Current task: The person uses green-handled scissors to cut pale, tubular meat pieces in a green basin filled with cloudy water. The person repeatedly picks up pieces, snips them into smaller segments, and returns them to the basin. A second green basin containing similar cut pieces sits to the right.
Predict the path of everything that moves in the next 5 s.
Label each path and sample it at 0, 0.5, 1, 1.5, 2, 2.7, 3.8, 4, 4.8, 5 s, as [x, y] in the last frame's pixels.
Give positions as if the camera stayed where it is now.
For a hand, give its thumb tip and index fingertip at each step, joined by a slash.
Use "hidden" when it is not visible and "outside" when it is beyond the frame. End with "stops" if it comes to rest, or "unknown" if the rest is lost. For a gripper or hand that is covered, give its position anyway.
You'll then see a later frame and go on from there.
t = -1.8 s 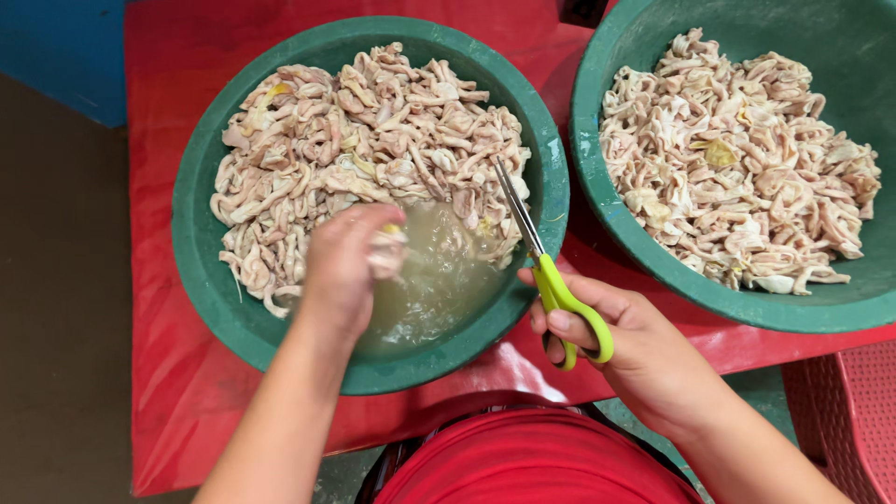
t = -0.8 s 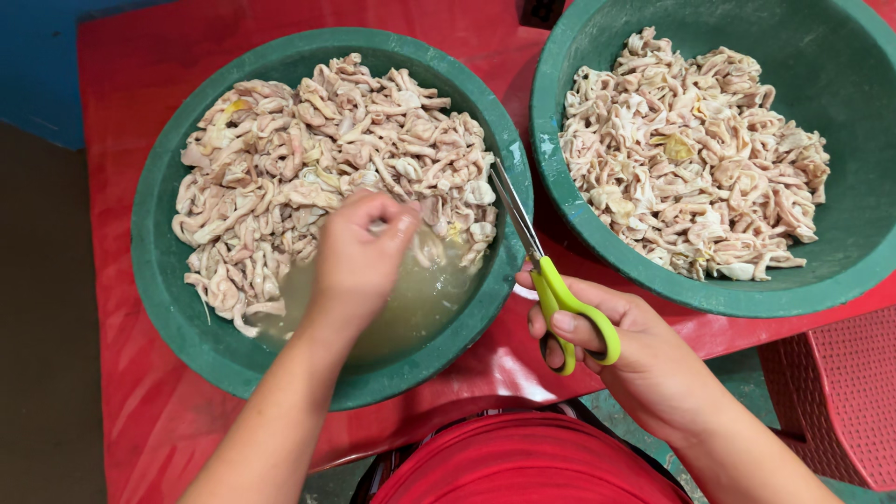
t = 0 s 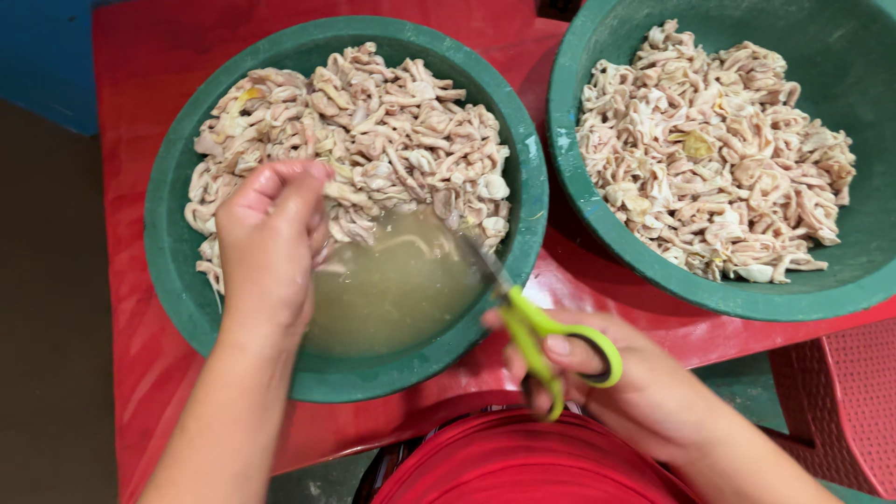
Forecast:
green-handled scissors: [512, 302] [449, 330] [447, 350] [534, 285] [554, 277] [542, 297] [445, 308] [471, 284] [472, 313] [463, 312]
pale tubular meat piece: [322, 249] [349, 234] [346, 269] [396, 267] [401, 257] [463, 224] [401, 289] [403, 262] stops
left hand: [317, 172]/[321, 176] [308, 185]/[323, 165] [320, 213]/[331, 234] [405, 269]/[402, 253] [399, 200]/[406, 211] [448, 237]/[453, 237] [403, 262]/[411, 273] [392, 262]/[410, 257] [375, 240]/[387, 242] [386, 244]/[393, 249]
right hand: [553, 344]/[494, 325] [465, 410]/[425, 345] [504, 373]/[435, 383] [587, 322]/[505, 309] [605, 304]/[522, 300] [587, 347]/[517, 317] [488, 335]/[427, 329] [549, 273]/[452, 309] [547, 323]/[452, 340] [526, 341]/[444, 337]

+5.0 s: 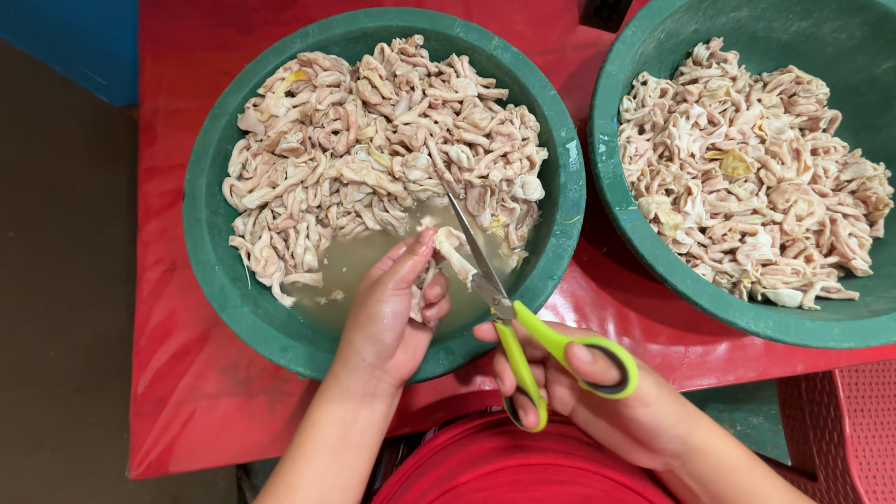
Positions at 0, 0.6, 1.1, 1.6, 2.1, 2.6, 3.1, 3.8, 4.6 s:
green-handled scissors: [508, 314] [494, 301] [555, 279] [587, 271] [600, 277] [567, 308] [517, 338] [510, 330] [515, 326]
pale tubular meat piece: [440, 258] [445, 275] [400, 249] [425, 236] [444, 274] [434, 260] [404, 246] [414, 250] [420, 246]
left hand: [425, 238]/[431, 244] [443, 258]/[453, 264] [410, 244]/[411, 239] [408, 197]/[431, 205] [474, 238]/[454, 245] [447, 235]/[465, 240] [414, 226]/[433, 206] [418, 229]/[430, 211] [410, 207]/[435, 212]
right hand: [580, 348]/[481, 337] [518, 356]/[474, 320] [630, 299]/[522, 300] [659, 299]/[549, 288] [676, 312]/[567, 291] [638, 361]/[529, 326] [571, 406]/[489, 358] [580, 397]/[479, 345] [591, 387]/[484, 343]

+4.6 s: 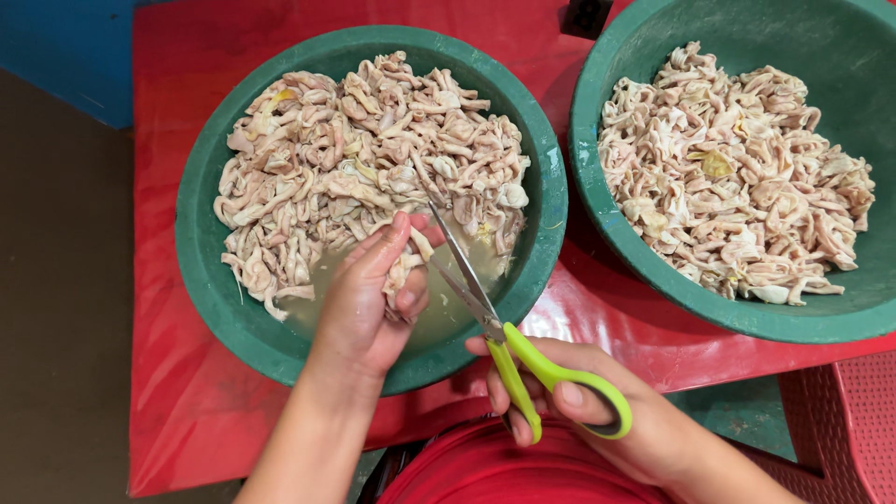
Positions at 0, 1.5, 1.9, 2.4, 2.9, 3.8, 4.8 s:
green-handled scissors: [498, 335] [488, 316] [483, 303] [479, 309] [471, 318] [545, 287] [544, 288]
pale tubular meat piece: [407, 258] [414, 254] [426, 270] [418, 256] [406, 266] [431, 263] [421, 248]
left hand: [395, 220]/[420, 223] [389, 220]/[405, 224] [416, 243]/[437, 234] [412, 239]/[428, 242] [403, 234]/[423, 250] [427, 267]/[429, 262] [453, 227]/[432, 236]
right hand: [569, 394]/[471, 352] [559, 365]/[460, 334] [526, 360]/[457, 319] [508, 376]/[455, 326] [489, 392]/[447, 342] [599, 323]/[514, 309] [591, 328]/[513, 307]

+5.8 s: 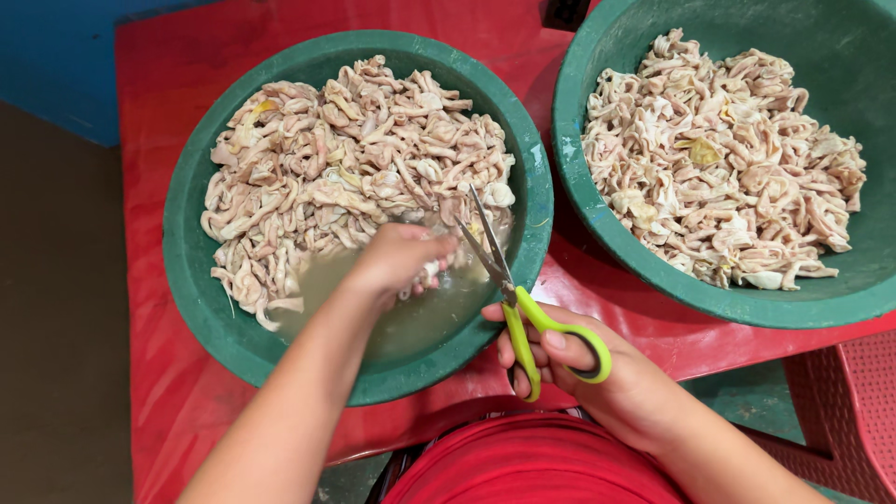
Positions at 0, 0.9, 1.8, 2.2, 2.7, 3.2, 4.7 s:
green-handled scissors: [514, 297] [457, 345] [460, 328] [470, 312] [478, 326] [467, 326] [446, 330]
pale tubular meat piece: [424, 273] [348, 272] [387, 290] [392, 279] [385, 268] [379, 265] [382, 276]
left hand: [454, 242]/[447, 257] [352, 245]/[357, 225] [404, 270]/[399, 240] [386, 264]/[401, 260] [371, 250]/[377, 242] [361, 240]/[377, 243] [379, 262]/[392, 261]
right hand: [549, 336]/[488, 317] [501, 420]/[439, 366] [499, 388]/[438, 349] [532, 337]/[442, 336] [551, 360]/[459, 357] [529, 364]/[443, 354] [473, 404]/[423, 339]

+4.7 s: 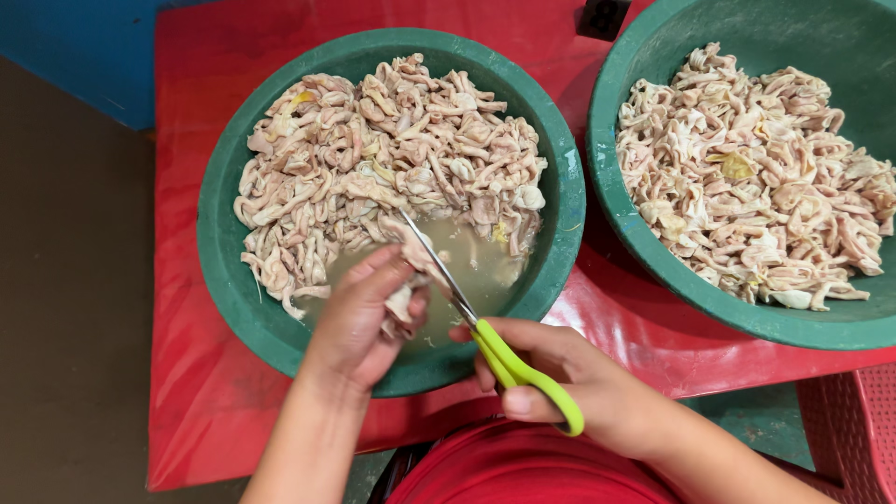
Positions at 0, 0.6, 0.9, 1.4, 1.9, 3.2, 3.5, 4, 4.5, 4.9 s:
green-handled scissors: [479, 328] [471, 319] [481, 308] [491, 303] [492, 332] [554, 280] [561, 276] [546, 295] [499, 329] [485, 333]
pale tubular meat piece: [412, 270] [412, 264] [408, 270] [410, 276] [405, 270] [405, 258] [432, 253] [455, 263] [390, 246] [376, 254]
left hand: [410, 256]/[423, 255] [404, 240]/[420, 248] [427, 270]/[429, 259] [423, 268]/[432, 265] [417, 247]/[423, 256] [401, 223]/[408, 230] [449, 213]/[432, 217] [482, 246]/[481, 248] [402, 215]/[411, 203] [384, 219]/[391, 207]
right hand: [507, 404]/[453, 335] [476, 396]/[449, 330] [499, 371]/[466, 330] [508, 357]/[473, 325] [514, 394]/[467, 355] [549, 335]/[525, 292] [554, 335]/[531, 288] [546, 359]/[523, 309] [528, 406]/[476, 343] [515, 413]/[462, 353]

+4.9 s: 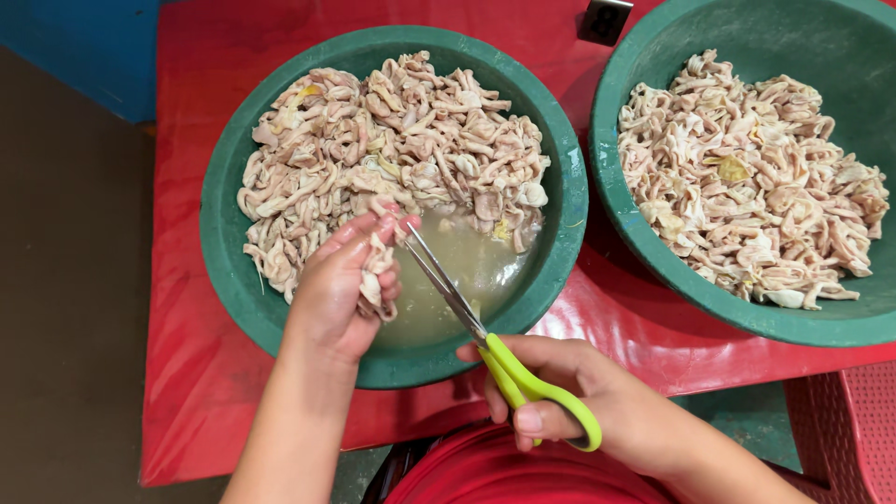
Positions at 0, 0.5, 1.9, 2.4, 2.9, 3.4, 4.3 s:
green-handled scissors: [487, 342] [486, 335] [502, 312] [523, 296] [527, 300] [525, 323] [530, 317]
pale tubular meat piece: [377, 259] [394, 266] [418, 268] [415, 275] [405, 264] [402, 272] [414, 267]
left hand: [386, 224]/[393, 212] [405, 236]/[405, 215] [410, 254]/[416, 241] [411, 256]/[427, 250] [399, 241]/[424, 224] [399, 256]/[414, 243] [403, 229]/[417, 235]
right hand: [518, 424]/[463, 361] [515, 418]/[458, 346] [564, 354]/[474, 333] [621, 281]/[497, 320] [628, 283]/[499, 324] [632, 319]/[495, 354] [645, 337]/[497, 349]

